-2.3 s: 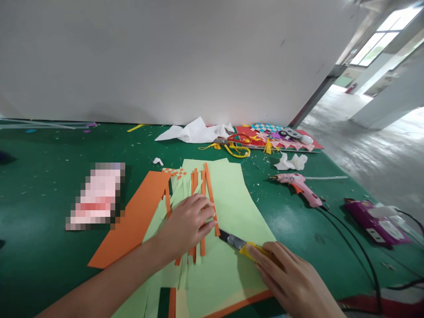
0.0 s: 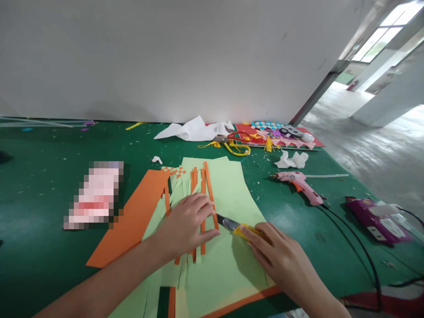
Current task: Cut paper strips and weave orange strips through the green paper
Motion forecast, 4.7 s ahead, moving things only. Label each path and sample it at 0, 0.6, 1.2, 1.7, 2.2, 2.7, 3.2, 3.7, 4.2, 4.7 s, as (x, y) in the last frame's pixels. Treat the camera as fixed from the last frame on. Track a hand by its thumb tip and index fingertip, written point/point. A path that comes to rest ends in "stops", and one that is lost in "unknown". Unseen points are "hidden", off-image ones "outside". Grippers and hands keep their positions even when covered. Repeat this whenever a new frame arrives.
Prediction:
yellow utility knife: (243, 231) (240, 220) (240, 223) (241, 229) (241, 228) (239, 219) (241, 225) stops
orange paper strip: (211, 196) (211, 195) (211, 199) (212, 204) (213, 203) (213, 203) (213, 207) stops
left hand: (219, 233)/(214, 218) (219, 233)/(214, 218) (218, 233)/(215, 219) (219, 231)/(213, 224) (221, 236)/(210, 222) (221, 235)/(209, 221) (222, 241)/(214, 220) (223, 243)/(213, 216) (222, 235)/(216, 214) (221, 234)/(216, 211)
right hand: (255, 243)/(242, 230) (249, 229)/(238, 218) (250, 233)/(239, 222) (252, 240)/(240, 227) (252, 240)/(241, 227) (249, 229)/(238, 218) (250, 235)/(239, 222) (253, 241)/(240, 228) (253, 241)/(240, 227) (250, 238)/(238, 226)

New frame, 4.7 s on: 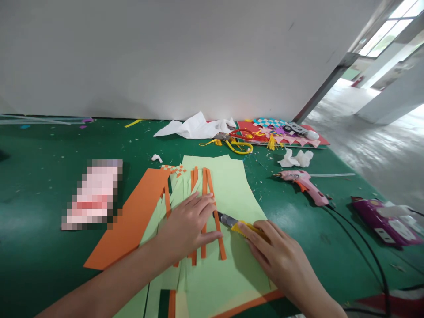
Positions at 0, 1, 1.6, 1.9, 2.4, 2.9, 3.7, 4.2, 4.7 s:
yellow utility knife: (241, 227) (243, 228) (246, 230) (246, 229) (254, 232) (254, 237) (266, 255) (271, 253) (257, 241)
right hand: (252, 240)/(240, 227) (254, 242)/(242, 227) (257, 244)/(245, 228) (257, 243)/(245, 226) (266, 244)/(254, 231) (268, 248)/(252, 236) (280, 263)/(260, 256) (284, 262)/(265, 256) (269, 248)/(252, 243)

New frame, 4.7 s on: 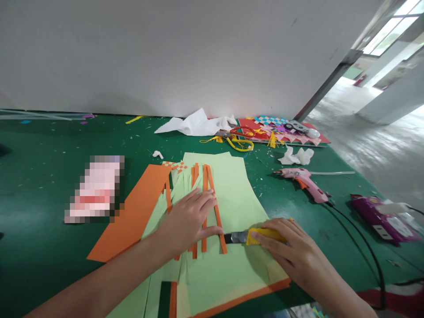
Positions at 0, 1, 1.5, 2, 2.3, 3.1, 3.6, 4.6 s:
yellow utility knife: (257, 236) (242, 224) (239, 225) (237, 220) (238, 220) (237, 215) (238, 226) (235, 215)
orange paper strip: (216, 207) (216, 206) (216, 206) (216, 206) (216, 206) (216, 207) (216, 219) (217, 219)
right hand: (268, 243)/(252, 238) (251, 237)/(242, 225) (246, 239)/(237, 224) (244, 234)/(236, 218) (246, 234)/(236, 218) (243, 226)/(235, 213) (247, 240)/(237, 224) (241, 227)/(234, 212)

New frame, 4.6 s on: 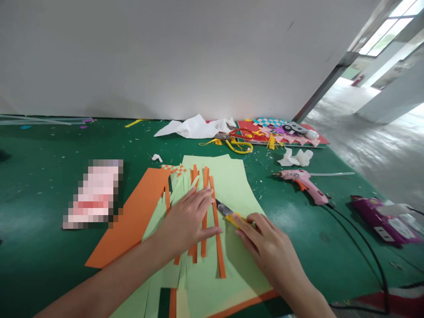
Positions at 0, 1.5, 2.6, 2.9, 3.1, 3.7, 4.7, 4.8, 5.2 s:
yellow utility knife: (235, 219) (239, 224) (235, 212) (238, 221) (238, 223) (236, 216) (234, 206) (234, 206) (232, 203)
orange paper strip: (217, 223) (221, 234) (220, 234) (223, 245) stops
left hand: (222, 231)/(216, 203) (223, 232)/(219, 200) (223, 234)/(220, 200) (225, 240)/(223, 206) (223, 231)/(221, 205) stops
right hand: (241, 231)/(234, 216) (244, 238)/(236, 222) (239, 222)/(233, 208) (243, 233)/(235, 216) (243, 235)/(235, 219) (241, 228)/(234, 214) (240, 217)/(231, 204) (239, 216)/(230, 203) (237, 214)/(230, 201)

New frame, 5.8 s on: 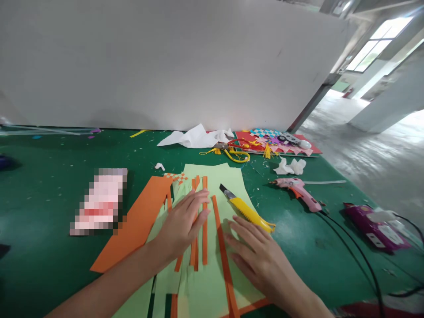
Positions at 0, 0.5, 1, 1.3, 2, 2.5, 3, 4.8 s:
orange paper strip: (223, 251) (210, 223) (207, 220) stops
large white tissue: (195, 138) (195, 138) (195, 138) (180, 138) (191, 161) (198, 163) (193, 157) (188, 133)
left hand: (207, 210)/(212, 203) (204, 210)/(211, 199) (200, 205)/(207, 197) (192, 196)/(198, 191) (187, 190)/(187, 193) (178, 170)/(188, 168) (180, 157)/(182, 159) (191, 135)/(190, 140)
right hand: (234, 249)/(225, 237) (213, 230)/(209, 215) (220, 196)/(213, 190) (192, 145)/(181, 134) (202, 167)/(201, 169) (199, 164)/(191, 155) (197, 158)/(197, 155) (203, 146)/(201, 134)

